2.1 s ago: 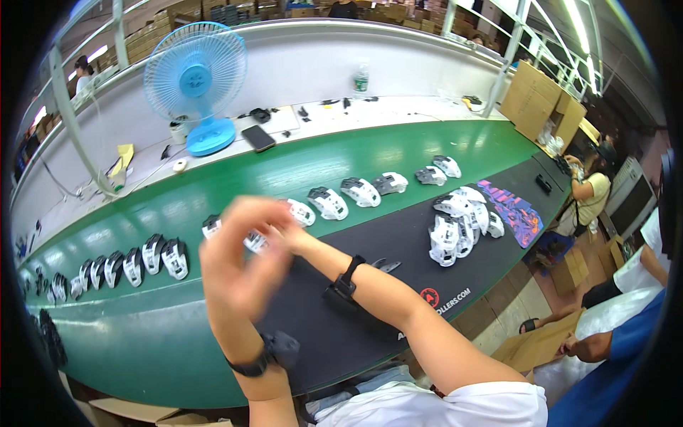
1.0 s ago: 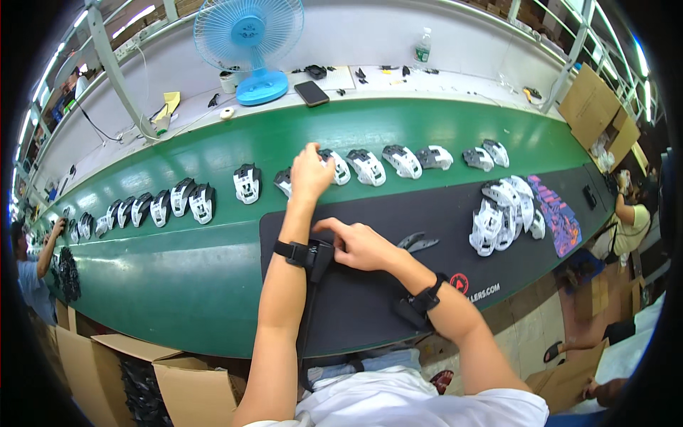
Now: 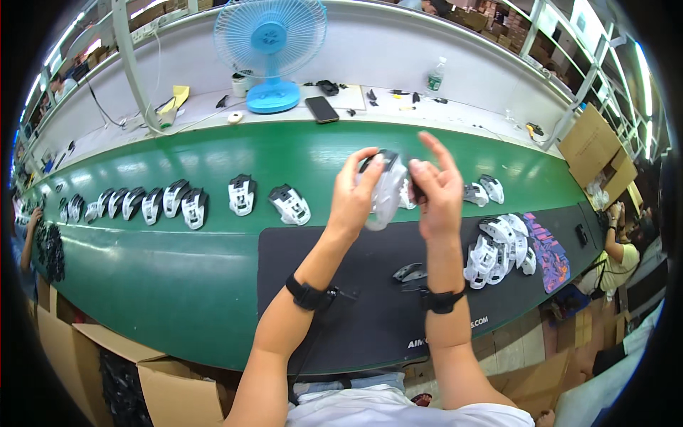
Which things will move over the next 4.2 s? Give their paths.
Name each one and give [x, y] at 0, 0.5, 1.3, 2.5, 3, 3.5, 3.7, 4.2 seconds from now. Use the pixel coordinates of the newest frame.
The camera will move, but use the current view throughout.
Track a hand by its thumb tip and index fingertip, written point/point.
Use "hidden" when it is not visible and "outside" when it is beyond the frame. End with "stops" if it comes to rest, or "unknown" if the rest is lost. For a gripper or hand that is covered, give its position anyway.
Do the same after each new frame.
white and black mouse shell: [384, 188] [371, 186] [352, 176] [315, 160] [288, 172] [273, 180] [280, 178] [273, 180]
white and black mouse shell: [407, 194] [407, 194] [407, 194] [407, 194] [407, 194] [407, 194] [407, 194] [314, 184]
curved black plastic side piece: [413, 184] [392, 191] hidden hidden hidden hidden hidden hidden
left hand: [383, 166]/[377, 150] [376, 163]/[367, 154] [366, 168]/[356, 153] [298, 147]/[301, 139] unknown
right hand: [416, 166]/[421, 143] [399, 175]/[396, 157] [358, 169]/[364, 165] [352, 148]/[354, 155] [377, 134]/[386, 138] [504, 396]/[511, 395] [560, 397]/[556, 395] [511, 377]/[490, 387]

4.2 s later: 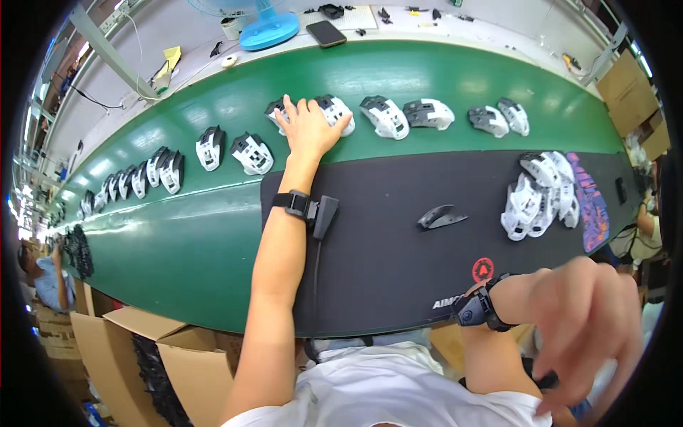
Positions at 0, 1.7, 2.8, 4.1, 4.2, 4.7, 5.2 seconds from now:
white and black mouse shell: [335, 113] [423, 108] [337, 109] [256, 143] stops
left hand: [347, 120]/[312, 101] [419, 116]/[399, 92] [290, 82]/[303, 84] [187, 402]/[158, 396] [185, 392]/[154, 384] [193, 362]/[157, 346] [171, 358]/[139, 331]
right hand: [591, 394]/[569, 404] [403, 107]/[404, 102] [331, 86]/[331, 92] [315, 145]/[312, 147] [318, 146]/[315, 148] [328, 145]/[322, 147] [332, 147]/[327, 148]

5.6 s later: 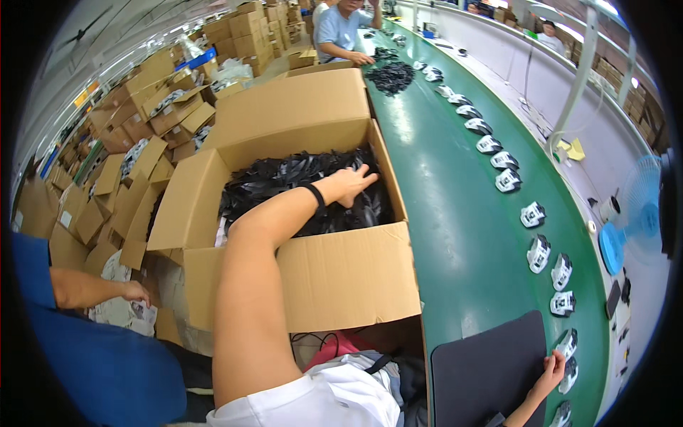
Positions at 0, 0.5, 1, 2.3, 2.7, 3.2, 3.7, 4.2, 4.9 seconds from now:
white and black mouse shell: [569, 376] [569, 376] [569, 376] [569, 376] [569, 376] [569, 376] [568, 372] [570, 367] [568, 339]
bunch of black plastic side pieces: hidden hidden [354, 186] [532, 263] [522, 404] [518, 409] [513, 399] stops
left hand: [346, 201]/[376, 175] [349, 205]/[380, 181] [332, 189]/[362, 170] [514, 259]/[555, 253] [520, 389]/[543, 397] [503, 403]/[538, 404] [561, 372]/[577, 364] [556, 373]/[573, 350] [571, 338]/[568, 333]
right hand: [554, 356]/[554, 352] [553, 365]/[552, 361] [549, 375]/[548, 371] [542, 381]/[542, 377] [548, 415]/[550, 402] [535, 412]/[539, 408] outside outside/[496, 426] [548, 389]/[555, 383]

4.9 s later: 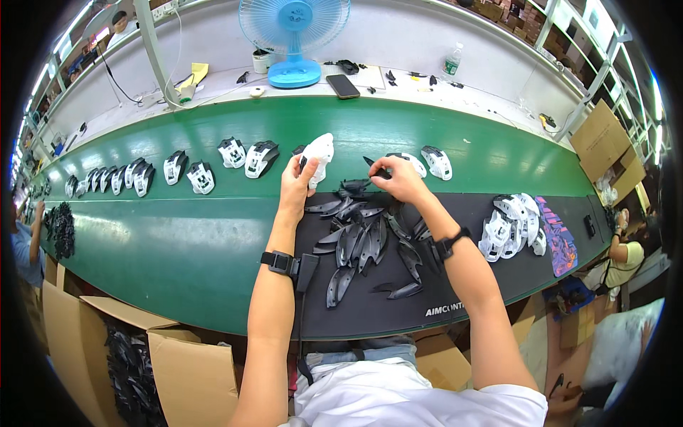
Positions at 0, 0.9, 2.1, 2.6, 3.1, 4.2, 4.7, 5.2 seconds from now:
white and black mouse shell: [316, 159] [349, 185] [363, 165] [317, 177] [320, 146] [329, 161] [332, 172] [315, 155]
curved black plastic side piece: [377, 168] [380, 163] hidden hidden hidden hidden hidden [331, 150]
left hand: [314, 156]/[314, 155] [354, 212]/[348, 157] [353, 145]/[354, 139] [337, 142]/[332, 139] [342, 142]/[332, 140] [331, 130]/[348, 135] [321, 138]/[332, 140] [290, 124]/[307, 125]
right hand: [375, 184]/[374, 174] [377, 177]/[371, 155] [384, 142]/[382, 142] [324, 152]/[337, 146] [315, 146]/[324, 142] [344, 132]/[331, 141] [369, 135]/[338, 160] [336, 159]/[340, 146]

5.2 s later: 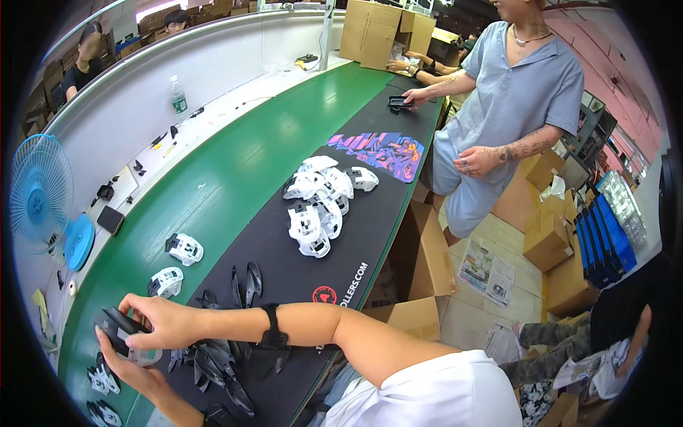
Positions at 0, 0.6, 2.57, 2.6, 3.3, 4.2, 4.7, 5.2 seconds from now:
white and black mouse shell: [128, 335] [181, 291] hidden hidden hidden hidden hidden hidden
curved black plastic side piece: hidden hidden hidden hidden [305, 366] [296, 377] [561, 315] [413, 422]
left hand: [98, 332]/[106, 314] [101, 318]/[96, 310] [173, 330]/[167, 312] [172, 333]/[165, 314] [293, 401]/[289, 379] [298, 387]/[300, 357] [229, 326]/[231, 314] [305, 328]/[292, 302]
right hand: [133, 336]/[128, 317] [174, 316]/[170, 303] [198, 309]/[184, 299] [202, 311]/[188, 299] [304, 387]/[313, 370] [296, 401]/[295, 392] [551, 334]/[547, 321] [351, 283]/[351, 282]

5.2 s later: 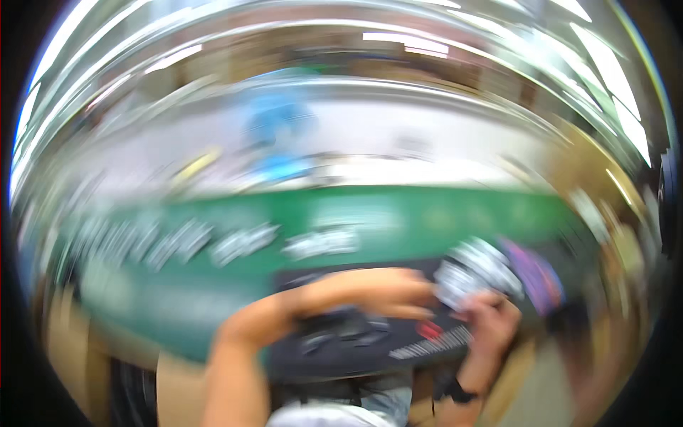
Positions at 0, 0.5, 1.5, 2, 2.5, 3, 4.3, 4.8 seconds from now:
curved black plastic side piece: [418, 413] [299, 343] [280, 342] [286, 349] [287, 346] [282, 347] [287, 353] [289, 355]
left hand: [426, 317]/[429, 303] [201, 403]/[185, 398] unknown
right hand: [473, 307]/[474, 306] [293, 322]/[296, 342] [273, 345]/[280, 347] [280, 352]/[283, 351] [279, 352]/[281, 350] [278, 353]/[279, 353] [281, 361]/[281, 357] [285, 363]/[287, 364]

